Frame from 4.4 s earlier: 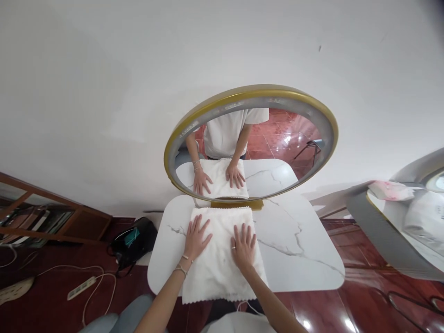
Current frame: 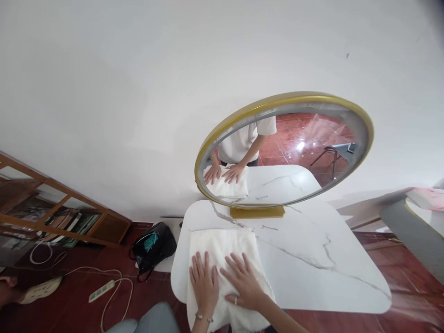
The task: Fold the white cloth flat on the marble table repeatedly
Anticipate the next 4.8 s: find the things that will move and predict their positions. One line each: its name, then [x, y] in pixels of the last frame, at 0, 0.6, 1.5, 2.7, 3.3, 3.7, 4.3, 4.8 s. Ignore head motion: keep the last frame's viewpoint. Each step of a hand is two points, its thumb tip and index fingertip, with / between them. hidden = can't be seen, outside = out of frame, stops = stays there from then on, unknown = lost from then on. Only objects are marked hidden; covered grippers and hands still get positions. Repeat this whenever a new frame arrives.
white cloth with scalloped edge: [225, 276] [245, 273] [234, 257] [229, 193] [229, 193] [226, 178] [235, 157] [282, 139]
left hand: [211, 267]/[206, 251] [218, 249]/[212, 241] [203, 235]/[202, 233] [214, 187]/[196, 177] [212, 184]/[200, 175] [205, 169]/[188, 158] [209, 138]/[202, 119] [288, 109]/[278, 80]
right hand: [226, 298]/[219, 270] [268, 258]/[273, 249] [254, 232]/[252, 216] [232, 199]/[234, 186] [230, 193]/[232, 183] unknown

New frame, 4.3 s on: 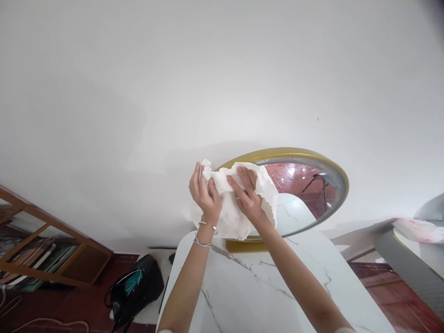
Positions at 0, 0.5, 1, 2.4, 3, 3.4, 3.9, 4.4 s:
white cloth with scalloped edge: [233, 198] [273, 184] [315, 186] [327, 195] [290, 240] [278, 248] [257, 251] [282, 217]
left hand: [210, 181]/[205, 165] [276, 163]/[267, 141] [335, 168]/[344, 146] [308, 188]/[321, 175] [291, 235]/[302, 232] [275, 243]/[285, 241] [250, 243]/[255, 237] [268, 214]/[278, 208]
right hand: [239, 190]/[228, 180] [291, 177]/[282, 164] [334, 180]/[334, 169] [342, 187]/[341, 181] [303, 235]/[305, 235] [286, 247]/[287, 238] [263, 247]/[261, 239] [291, 214]/[292, 210]

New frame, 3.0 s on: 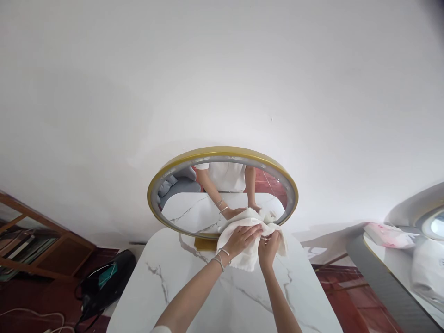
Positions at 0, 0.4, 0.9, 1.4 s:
white cloth with scalloped edge: [252, 240] [242, 248] [221, 250] [236, 216]
left hand: [253, 236]/[264, 233] [239, 243]/[249, 241] [215, 242]/[222, 236] [224, 213]/[233, 208]
right hand: [265, 236]/[267, 235] [251, 247]/[253, 238] [227, 246]/[227, 238] [245, 214]/[246, 210]

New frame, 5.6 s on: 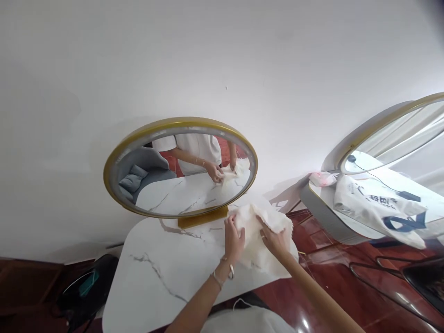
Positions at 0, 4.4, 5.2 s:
white cloth with scalloped edge: [261, 238] [256, 227] [256, 225]
right hand: [263, 233]/[258, 218] [261, 213]/[262, 203] [254, 203]/[248, 196]

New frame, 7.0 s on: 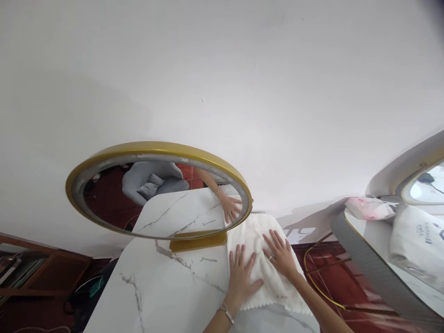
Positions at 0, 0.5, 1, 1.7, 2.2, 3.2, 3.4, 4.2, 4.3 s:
white cloth with scalloped edge: [262, 262] [269, 302] [253, 303] [185, 299] [220, 305] [156, 317] [146, 302] [150, 262] [146, 267]
left hand: [262, 283]/[255, 254] outside/[261, 305] [238, 330]/[238, 300] [172, 314]/[174, 292] outside/[207, 304] outside/[146, 310] [137, 321]/[139, 293] [142, 270]/[140, 253] [139, 277]/[137, 259]
right hand: [265, 249]/[263, 236] [279, 309]/[280, 286] [256, 298]/[258, 276] [192, 286]/[193, 270] [223, 284]/[232, 271] [162, 295]/[170, 274] [151, 285]/[154, 266] [145, 255]/[151, 240] [141, 263]/[148, 246]

